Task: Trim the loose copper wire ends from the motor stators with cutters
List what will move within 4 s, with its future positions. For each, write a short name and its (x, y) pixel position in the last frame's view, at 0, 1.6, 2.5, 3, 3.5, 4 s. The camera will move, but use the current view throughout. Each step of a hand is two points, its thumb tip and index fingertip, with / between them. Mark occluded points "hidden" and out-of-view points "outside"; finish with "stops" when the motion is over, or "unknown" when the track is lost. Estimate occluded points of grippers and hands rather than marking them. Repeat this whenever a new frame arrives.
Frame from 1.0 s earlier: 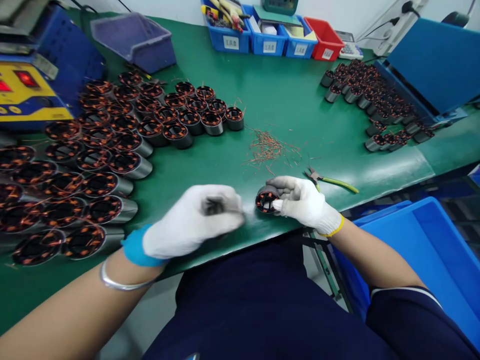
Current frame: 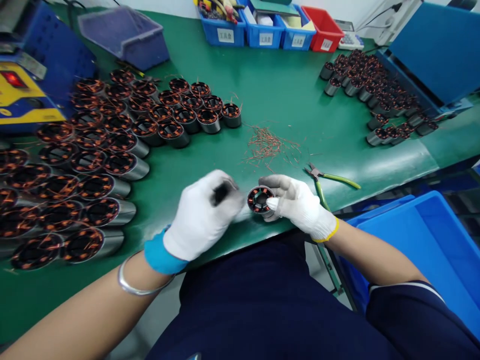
left hand: (237, 188)/(229, 197) (238, 175)/(234, 180) (228, 172)/(220, 167) (264, 208)/(237, 166) (264, 209)/(235, 162) (258, 199)/(239, 162)
right hand: (264, 203)/(263, 182) (245, 223)/(265, 199) (247, 235)/(264, 196) (254, 173)/(254, 178) (242, 176)/(244, 172) (315, 208)/(324, 159)

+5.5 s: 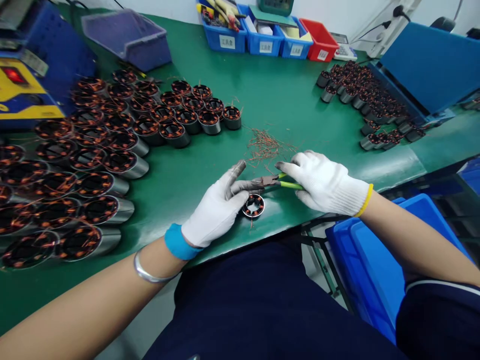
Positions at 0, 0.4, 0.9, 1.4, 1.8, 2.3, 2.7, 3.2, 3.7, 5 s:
copper-wound motor stator: (253, 206) (254, 206) (253, 204) (254, 206) (253, 205) (254, 205) (253, 205) (278, 179) (367, 140) hidden
copper-wound motor stator: (175, 134) (175, 134) (175, 134) (175, 134) (175, 134) (175, 134) (175, 134) (175, 134) (186, 152) (238, 186)
green-handled wire cutters: (281, 181) (276, 182) (278, 174) (281, 180) (270, 177) (269, 176) (317, 184) (321, 179) stops
left hand: (254, 192)/(243, 163) (254, 193)/(243, 163) (252, 193)/(241, 163) (252, 193)/(241, 162) (252, 193)/(243, 161) (253, 193)/(244, 161) (232, 178)/(215, 141) (206, 163)/(181, 126) (212, 169)/(207, 136) (251, 190)/(227, 151)
right hand: (300, 190)/(280, 166) (293, 188)/(278, 174) (297, 181)/(282, 159) (295, 186)/(283, 173) (290, 180)/(277, 158) (288, 178)/(281, 163) (314, 195)/(320, 169) (281, 186)/(282, 175) (358, 144)/(370, 135) (354, 117)/(398, 115)

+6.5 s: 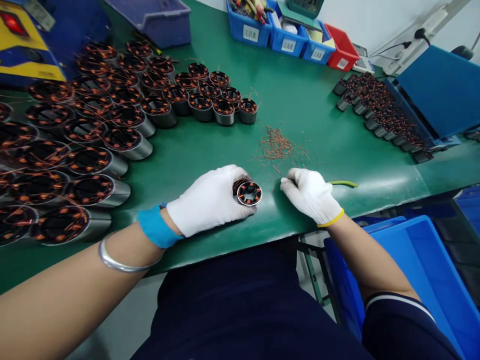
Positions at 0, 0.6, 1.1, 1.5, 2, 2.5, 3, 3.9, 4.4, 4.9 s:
copper-wound motor stator: (247, 193) (248, 192) (249, 193) (249, 194) (248, 194) (251, 195) (254, 199) (258, 197) (267, 208) (279, 212)
left hand: (257, 204)/(249, 189) (260, 203)/(243, 150) (259, 203)/(247, 150) (260, 203)/(251, 155) (257, 204)/(251, 157) (260, 203)/(257, 187) (257, 201)/(261, 195) (256, 204)/(258, 195) (263, 194)/(263, 196) (259, 195)/(251, 204)
right hand: (278, 180)/(286, 192) (256, 180)/(260, 177) (278, 192)/(280, 198) (269, 197)/(263, 182) (259, 213)/(257, 181) (266, 200)/(258, 196) (285, 199)/(279, 197) (257, 205)/(264, 210) (277, 210)/(278, 218) (288, 213)/(288, 223)

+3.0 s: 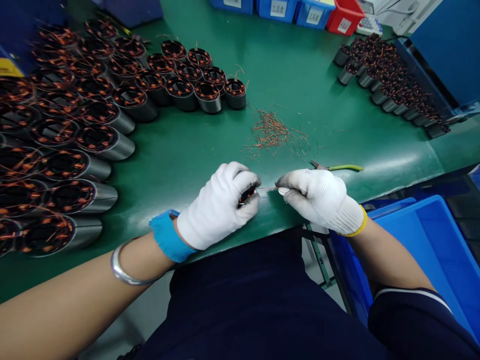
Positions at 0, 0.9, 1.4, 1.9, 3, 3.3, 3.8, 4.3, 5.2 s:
copper-wound motor stator: (247, 193) (251, 190) (256, 201) (264, 206) (251, 217) (251, 209) (244, 196) (233, 184) (229, 165)
green-handled wire cutters: (329, 170) (329, 170) (329, 170) (329, 170) (329, 170) (329, 170) (329, 170) (329, 170) (314, 170)
left hand: (253, 195)/(256, 187) (252, 198)/(254, 188) (255, 187)/(258, 189) (245, 191)/(243, 199) (263, 219)/(272, 197) (262, 216)/(264, 187) (256, 208)/(257, 192) (242, 194)/(243, 180) (240, 167)/(238, 170)
right hand: (282, 189)/(277, 188) (252, 199)/(260, 203) (273, 203)/(275, 211) (283, 207)/(285, 216) (269, 215)/(274, 223) (266, 201)/(269, 214) (261, 198)/(257, 188) (331, 197)/(343, 148) (310, 197)/(295, 163)

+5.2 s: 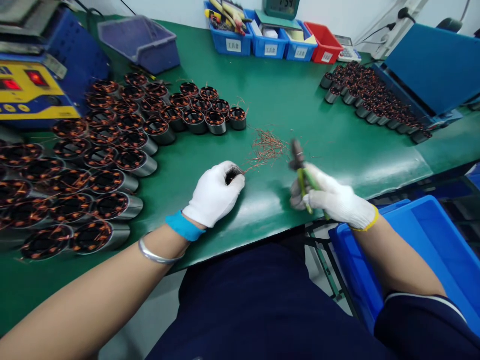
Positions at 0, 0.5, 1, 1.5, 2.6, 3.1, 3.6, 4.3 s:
copper-wound motor stator: (233, 177) (235, 178) (228, 188) (245, 187) (265, 179) (252, 196) (248, 200) (253, 197)
green-handled wire cutters: (303, 176) (272, 200) (296, 178) (320, 178) stops
left hand: (243, 178)/(241, 181) (243, 178)/(243, 178) (247, 197)/(228, 185) (245, 196)/(243, 176) (202, 157)/(202, 171) (234, 197)/(246, 182) (219, 214)/(213, 215) (245, 191)/(234, 201)
right hand: (303, 200)/(290, 173) (269, 215)/(257, 193) (293, 195)/(294, 174) (251, 207)/(253, 178) (258, 188)/(263, 159) (254, 207)/(243, 179) (256, 207)/(241, 185) (250, 209)/(248, 183)

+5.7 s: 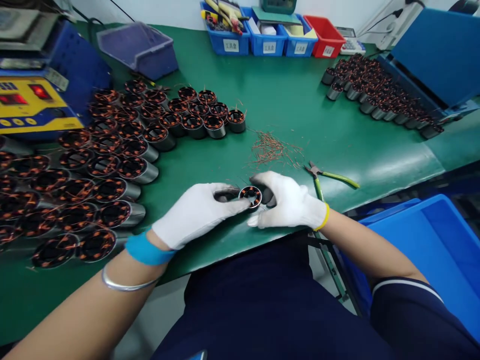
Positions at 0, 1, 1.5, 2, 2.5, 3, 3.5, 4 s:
copper-wound motor stator: (251, 197) (243, 204) stops
green-handled wire cutters: (323, 179) (323, 179) (323, 179) (318, 175) (273, 183) (268, 184) (267, 175) (262, 175)
right hand: (250, 220)/(253, 183) (233, 217)/(253, 199) (328, 206)/(339, 170) (325, 188)/(319, 161) (294, 195)/(275, 165) (289, 193)/(270, 166) (287, 183)/(268, 158) (282, 177)/(263, 162)

